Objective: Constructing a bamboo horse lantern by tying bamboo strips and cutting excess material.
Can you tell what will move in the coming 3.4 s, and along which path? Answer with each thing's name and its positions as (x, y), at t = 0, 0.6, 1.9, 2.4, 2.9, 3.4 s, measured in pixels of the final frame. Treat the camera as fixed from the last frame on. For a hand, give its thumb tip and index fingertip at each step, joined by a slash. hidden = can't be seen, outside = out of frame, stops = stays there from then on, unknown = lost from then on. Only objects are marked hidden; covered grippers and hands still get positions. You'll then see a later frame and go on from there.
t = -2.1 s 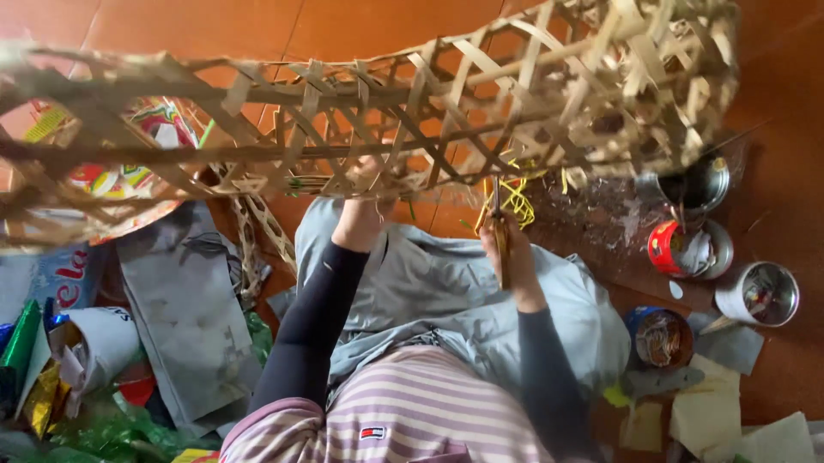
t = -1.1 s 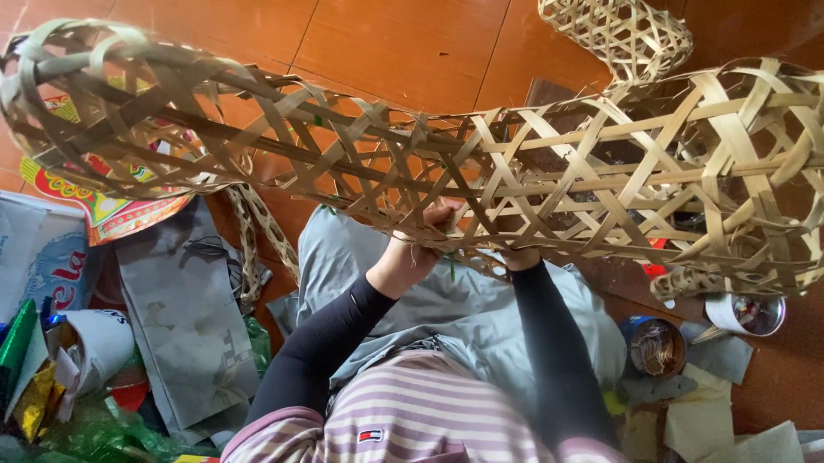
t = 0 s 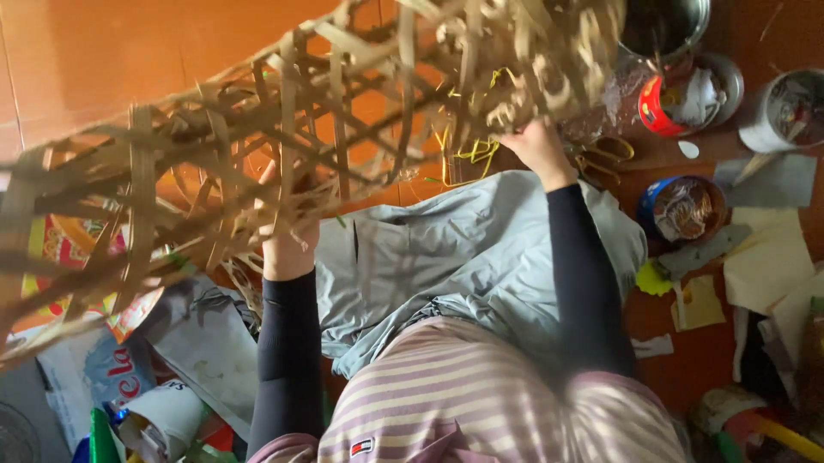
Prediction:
woven bamboo horse frame with green ties: (335, 122) (357, 188) (339, 61) (313, 52) (312, 61) (287, 80)
left hand: (274, 186)/(294, 159) (301, 206)/(324, 188) (237, 100)/(266, 104) (225, 114)/(240, 108) (232, 112)/(238, 101) (248, 124)/(252, 110)
right hand: (506, 134)/(529, 94) (554, 98)/(576, 106) (431, 129)/(429, 106) (460, 84)/(460, 80) (467, 112)/(463, 95) (452, 32)/outside

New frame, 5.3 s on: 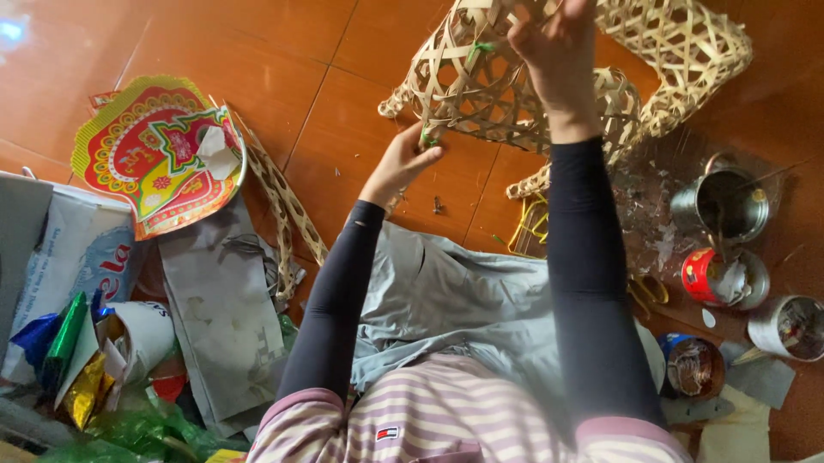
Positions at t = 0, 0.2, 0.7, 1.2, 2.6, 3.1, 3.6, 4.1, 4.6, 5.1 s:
woven bamboo horse frame with green ties: (496, 77) (485, 62) (492, 68) (486, 67) (479, 103) (476, 78) (463, 79) (441, 90) (436, 98) (476, 71)
yellow plastic ribbon: (530, 221) (530, 221) (530, 221) (530, 221) (565, 184) (590, 196) (615, 188) (627, 157) stops
left hand: (445, 153)/(444, 121) (451, 144)/(450, 139) (454, 141)/(449, 153) (409, 84)/(404, 63) (418, 192)/(404, 162) (355, 115)/(371, 104) (368, 102)/(386, 86) (356, 124)/(375, 129) (331, 133)/(352, 130) (360, 104)/(379, 100)
right hand: (519, 24)/outside (522, 21)/outside (532, 39)/outside (527, 44)/outside (524, 202)/(530, 193) (510, 177)/(520, 174) (534, 170)/(545, 156) (552, 139)/(562, 127) (549, 117)/(551, 107) (537, 161)/(544, 136)

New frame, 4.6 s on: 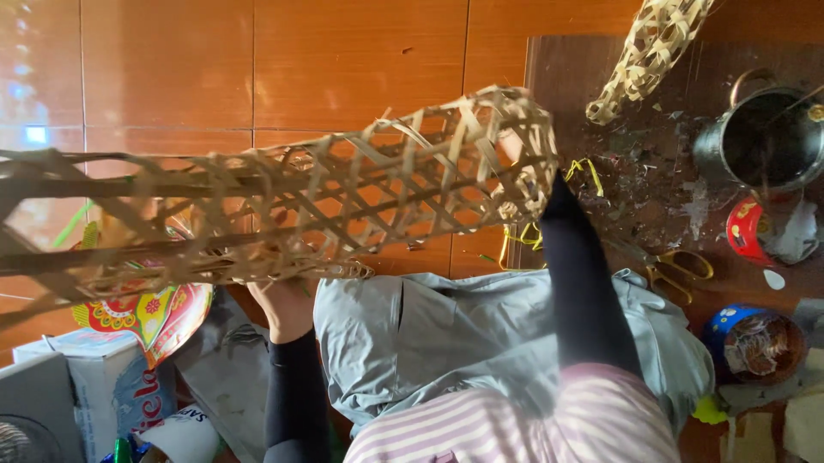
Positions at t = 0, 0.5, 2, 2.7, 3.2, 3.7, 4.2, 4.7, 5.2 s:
woven bamboo horse frame with green ties: (328, 199) (335, 188) (365, 163) (315, 206) (303, 222) (303, 222) (303, 222) (303, 222) (334, 149)
yellow plastic ribbon: (541, 219) (541, 219) (547, 217) (534, 210) (521, 221) (476, 250) (475, 282) (461, 290) (474, 269)
left hand: (254, 252)/(275, 240) (260, 227)/(278, 215) (278, 215)/(305, 213) (277, 216)/(299, 197) (333, 267)/(339, 255) (411, 285)/(413, 279) (319, 277)/(332, 274) (399, 281)/(397, 269) (348, 198)/(322, 177)
right hand: (490, 133)/(492, 118) (480, 201)/(484, 165) (485, 199)/(496, 191) (494, 223)/(507, 214) (491, 252)/(501, 249) (463, 273)/(466, 276) (555, 270)/(547, 270) (424, 298)/(421, 282) (480, 275)/(476, 269)

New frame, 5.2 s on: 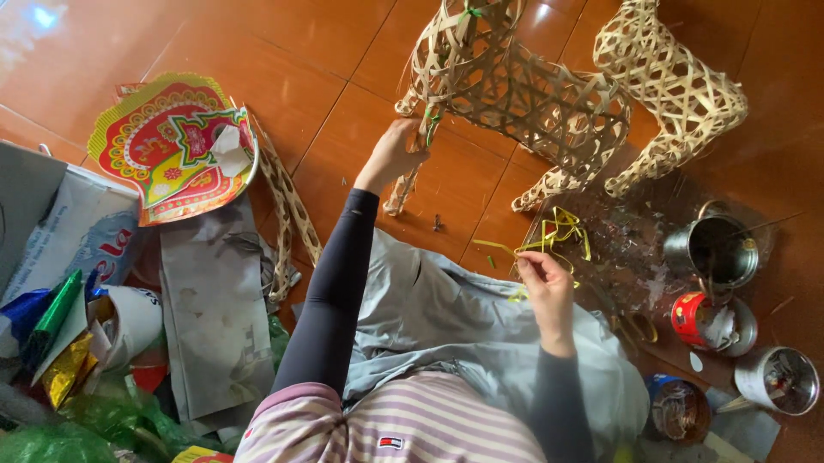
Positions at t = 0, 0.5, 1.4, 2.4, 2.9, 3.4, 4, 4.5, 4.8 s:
woven bamboo horse frame with green ties: (502, 87) (492, 96) (510, 108) (516, 101) (517, 103) (516, 103) (511, 102) stops
yellow plastic ribbon: (551, 239) (565, 236) (566, 247) (555, 247) stops
left hand: (427, 152)/(417, 122) (453, 202)/(443, 190) (455, 148)/(468, 140) (459, 148)/(469, 140) (459, 146)/(468, 139) (458, 147)/(470, 145) (460, 146)/(471, 144) (460, 145)/(461, 159) (460, 142)/(458, 162)
right hand: (520, 262)/(517, 256) (513, 228)/(513, 229) (502, 209)/(507, 213) (469, 201)/(477, 206) (476, 180)/(483, 187) (479, 164)/(487, 166) (480, 168)/(481, 176) (476, 170)/(475, 178) (480, 166)/(479, 170)

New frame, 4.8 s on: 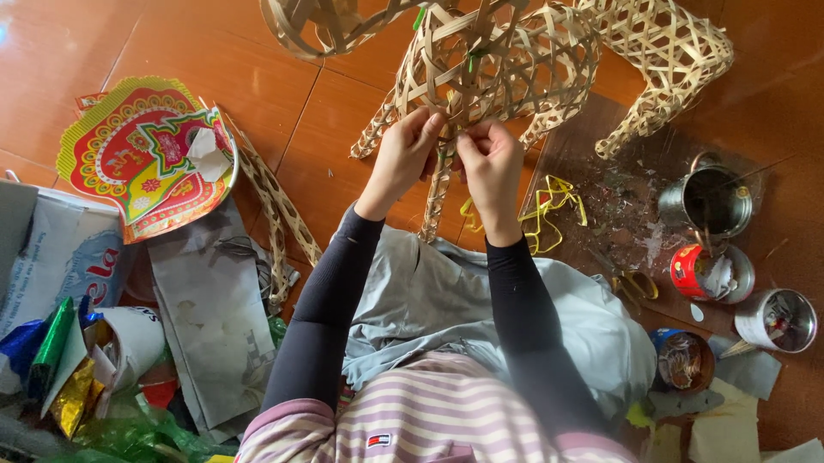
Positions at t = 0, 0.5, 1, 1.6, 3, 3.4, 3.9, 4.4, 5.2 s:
woven bamboo horse frame with green ties: (483, 62) (485, 65) (483, 63) (480, 62) (463, 64) (460, 64) (464, 63) (467, 68) (450, 71)
yellow plastic ribbon: (546, 213) (549, 209) (507, 220) (507, 221) (543, 213) (539, 204) (541, 201) (551, 199) (555, 194)
left hand: (441, 114)/(441, 135) (433, 113)/(450, 122) (433, 127)/(438, 131) (415, 123)/(427, 104) (426, 153)/(428, 143) (436, 157)/(436, 143) (434, 148)/(436, 139) (407, 147)/(412, 138) (417, 154)/(413, 147)
right hand: (463, 137)/(463, 142) (464, 124)/(479, 111) (459, 131)/(451, 121) (460, 124)/(451, 124) (450, 138)/(453, 148) (458, 148)/(448, 136) (442, 140)/(441, 124) (460, 133)/(463, 141) (421, 147)/(431, 138)

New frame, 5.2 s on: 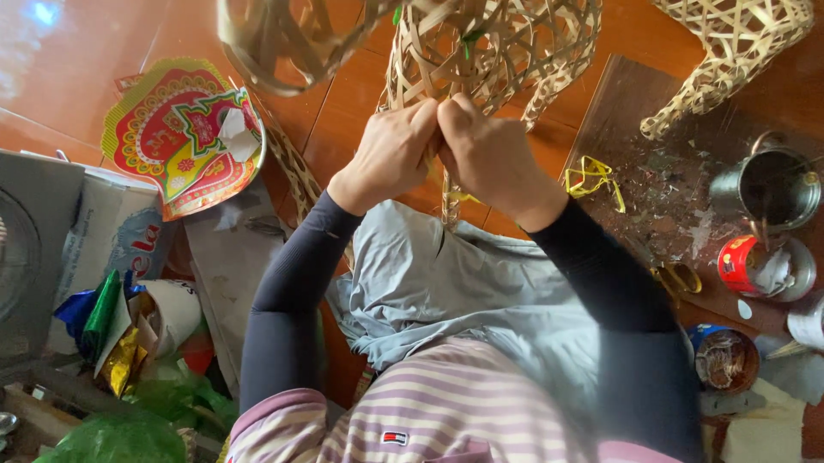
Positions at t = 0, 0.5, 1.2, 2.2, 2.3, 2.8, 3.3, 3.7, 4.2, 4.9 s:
woven bamboo horse frame with green ties: (476, 45) (461, 40) (466, 50) (465, 57) (464, 57) (424, 83) (398, 75) (385, 85) (389, 67) (422, 66)
yellow-handled scissors: (669, 275) (669, 275) (669, 275) (669, 275) (669, 275) (669, 275) (678, 259) (652, 260) (517, 230) (412, 187)
yellow plastic ribbon: (586, 180) (571, 185) (573, 186) (586, 178) (589, 175) (589, 185) (591, 180) (569, 178) (481, 209) (524, 205)
left hand: (439, 135)/(434, 128) (423, 128)/(420, 114) (435, 141)/(440, 124) (437, 149)/(432, 149) (437, 149)/(430, 155) (424, 147)/(413, 160) (352, 145)/(337, 135) (351, 147)/(352, 140) (365, 173)/(360, 184) (405, 189)/(402, 187)
right hand: (443, 128)/(453, 119) (435, 150)/(438, 139) (448, 143)/(449, 128) (451, 113)/(453, 98) (454, 104)/(450, 92) (419, 214)/(416, 195) (670, 262)/(673, 262) (658, 261)/(669, 252) (515, 240)/(529, 207) (457, 202)/(421, 203)

